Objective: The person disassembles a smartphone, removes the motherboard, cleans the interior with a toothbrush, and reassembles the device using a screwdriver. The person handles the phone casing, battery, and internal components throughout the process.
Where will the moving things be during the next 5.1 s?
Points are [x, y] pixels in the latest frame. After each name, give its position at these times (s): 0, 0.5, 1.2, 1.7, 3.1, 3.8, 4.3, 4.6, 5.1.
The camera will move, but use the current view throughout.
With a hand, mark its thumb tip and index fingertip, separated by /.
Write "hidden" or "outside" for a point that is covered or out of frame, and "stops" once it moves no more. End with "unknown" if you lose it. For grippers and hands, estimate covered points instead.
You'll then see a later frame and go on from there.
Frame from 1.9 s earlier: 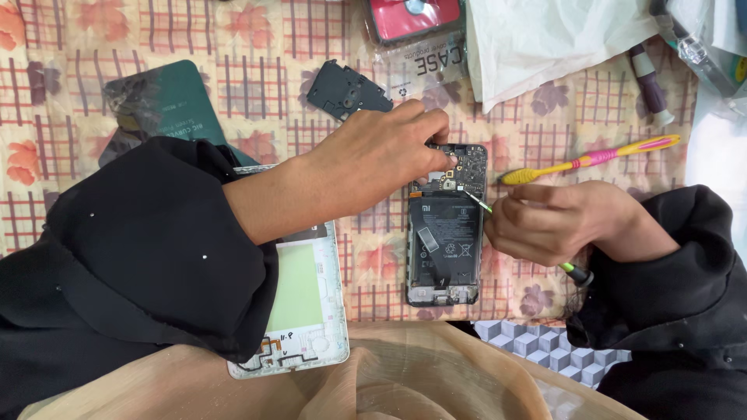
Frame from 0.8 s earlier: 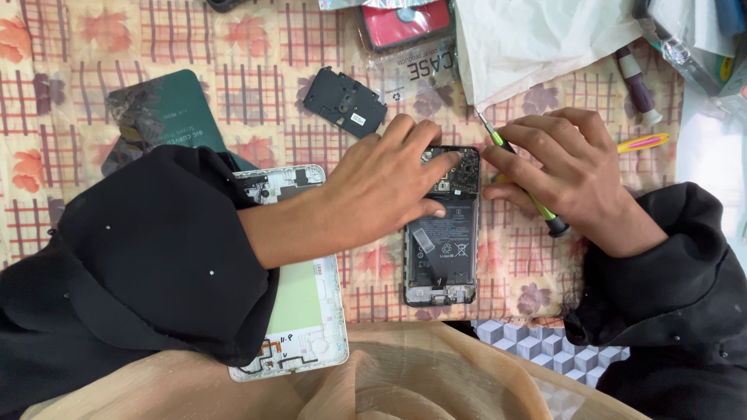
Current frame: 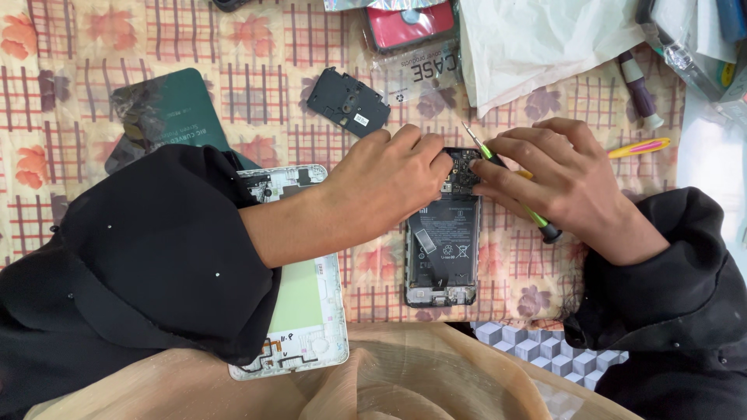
green and black screwdriver: [512, 184] [511, 178] [521, 189] [523, 187] [560, 111] stops
yellow and pink toothbrush: [619, 152] [619, 152] [619, 152] [619, 152] [550, 125] [523, 164] [522, 156] [525, 167] [529, 165]
phone motherboard: [455, 173] [455, 172] [450, 174] [456, 178] [325, 58] stops
left hand: [414, 183]/[425, 163] [428, 216]/[429, 191] [419, 196]/[436, 154] [434, 190]/[454, 160] [411, 226]/[413, 207] [385, 253]/[424, 214] [364, 239]/[423, 213] stops
right hand: [478, 187]/[479, 166] [480, 175]/[481, 157] [484, 183]/[482, 166] [488, 174]/[497, 156] [545, 147]/[550, 139] [543, 178]/[536, 176] [537, 171]/[527, 168] [535, 191]/[524, 185] [534, 188]/[523, 185]

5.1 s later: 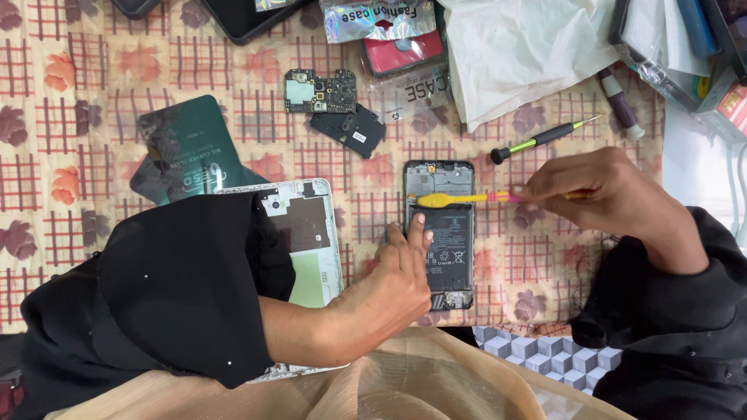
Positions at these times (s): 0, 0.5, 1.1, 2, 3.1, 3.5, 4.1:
yellow and pink toothbrush: [507, 197] [510, 187] [520, 198] [536, 178] [486, 195] stops
left hand: [358, 258]/[417, 232] [358, 258]/[416, 230] [358, 258]/[416, 231] [357, 259]/[415, 232] [392, 281]/[384, 270] [390, 285]/[408, 257] [377, 300]/[400, 267]
right hand: [529, 209]/[518, 206] [536, 190]/[527, 187] [546, 213]/[532, 204] [570, 185]/[564, 177] [511, 208]/[504, 203] [520, 199]/[511, 200] [513, 216]/[506, 205]

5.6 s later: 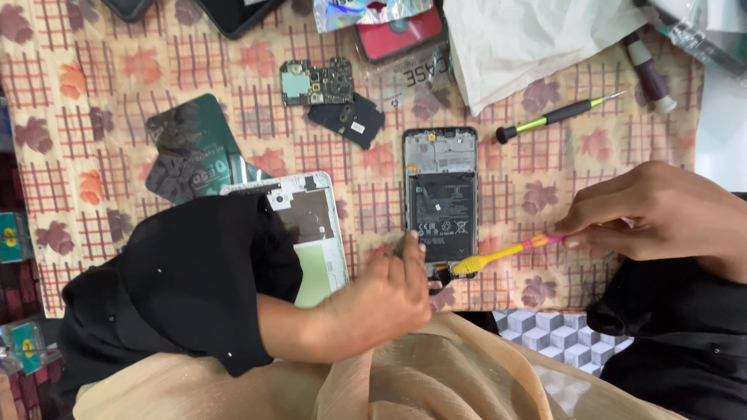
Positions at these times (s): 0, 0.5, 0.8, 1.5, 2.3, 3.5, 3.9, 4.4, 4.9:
yellow and pink toothbrush: [535, 243] [490, 263] [509, 266] [516, 275] [497, 270] stops
phone motherboard: [316, 82] [316, 82] [316, 82] [316, 82] hidden [451, 150] [449, 154] [448, 159] [447, 161]
black plastic motherboard cover: [348, 119] [348, 119] [348, 119] [348, 119] [361, 143] [329, 106] stops
left hand: [393, 274]/[403, 248] [398, 252]/[396, 251] [408, 246]/[404, 246] [397, 240]/[404, 238] [338, 124]/[368, 88] [442, 178]/[458, 127] [430, 165]/[446, 124] [423, 157]/[445, 121] [427, 162]/[446, 136]
right hand: [582, 236]/[564, 227] [539, 249]/[526, 249] [569, 248]/[557, 250] [579, 237]/[571, 239] [652, 178]/[636, 168] [555, 148]/[552, 111] [564, 142]/[559, 115] [502, 195]/[495, 175] [493, 182]/[477, 170]

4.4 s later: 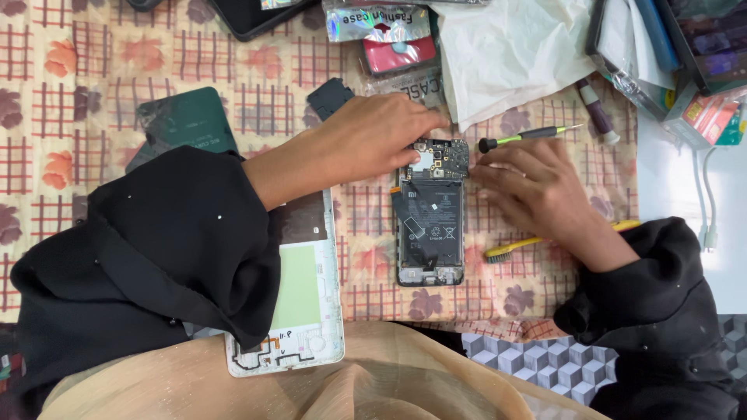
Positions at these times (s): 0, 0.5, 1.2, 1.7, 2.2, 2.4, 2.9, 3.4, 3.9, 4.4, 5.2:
phone motherboard: [435, 160] [435, 160] [443, 149] [443, 147] [438, 149] stops
left hand: [413, 157]/[433, 126] [417, 161]/[435, 138] [409, 159]/[449, 164] [416, 171]/[443, 162] [415, 168]/[437, 158] [417, 167]/[438, 158] [417, 169]/[441, 163] [419, 170]/[438, 161] [418, 168]/[437, 161] [418, 170]/[440, 163] [412, 174]/[431, 170]
right hand: [482, 194]/[476, 175] [477, 180]/[464, 168] [461, 186]/[453, 173] [464, 174]/[459, 167] [454, 182]/[453, 169] [459, 185]/[452, 172] [473, 187]/[452, 172] [480, 184]/[453, 169] [478, 183]/[452, 169] [475, 180]/[451, 173] [471, 167]/[453, 172]

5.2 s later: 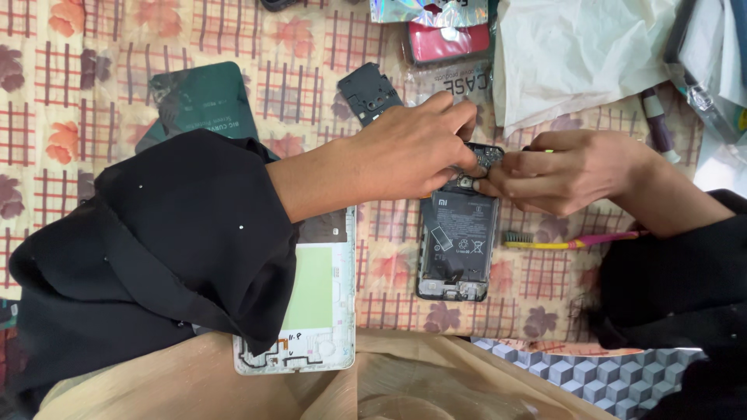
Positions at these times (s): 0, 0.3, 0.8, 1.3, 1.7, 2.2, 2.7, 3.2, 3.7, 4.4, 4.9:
left hand: [447, 179]/[468, 177] [448, 183]/[470, 178] [451, 180]/[472, 173] [451, 180]/[473, 174] [457, 180]/[472, 161] [453, 185]/[472, 173] [454, 185]/[465, 180] [453, 186]/[462, 174] [450, 186]/[462, 179] [447, 200]/[465, 170] [431, 199]/[440, 187]
right hand: [508, 176]/[489, 180] [500, 193]/[483, 186] [498, 189]/[493, 180] [491, 184]/[496, 177] [483, 179]/[500, 173] [487, 175]/[500, 165] [523, 146]/[531, 125] [537, 148]/[547, 120] [529, 150]/[544, 117] [528, 165]/[544, 130] [492, 195]/[514, 177]

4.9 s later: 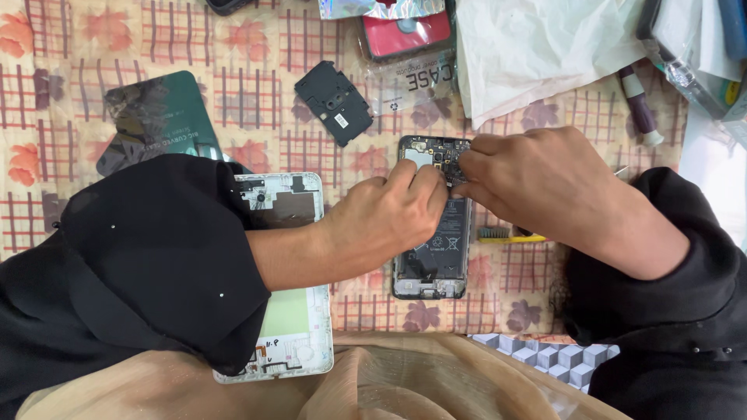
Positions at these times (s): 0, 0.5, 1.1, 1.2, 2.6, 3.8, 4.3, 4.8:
left hand: [405, 198]/[413, 185] [417, 203]/[420, 197] [421, 206]/[418, 206] [422, 207]/[418, 208] [406, 207]/[417, 196] [411, 207]/[418, 198] [410, 203]/[416, 201] [414, 199]/[437, 182]
right hand: [466, 190]/[488, 171] [461, 185]/[469, 171] [462, 173]/[465, 171] [469, 172]/[461, 171] [462, 173]/[462, 165] [463, 173]/[467, 167] [487, 183]/[482, 182] [471, 175]/[466, 172]

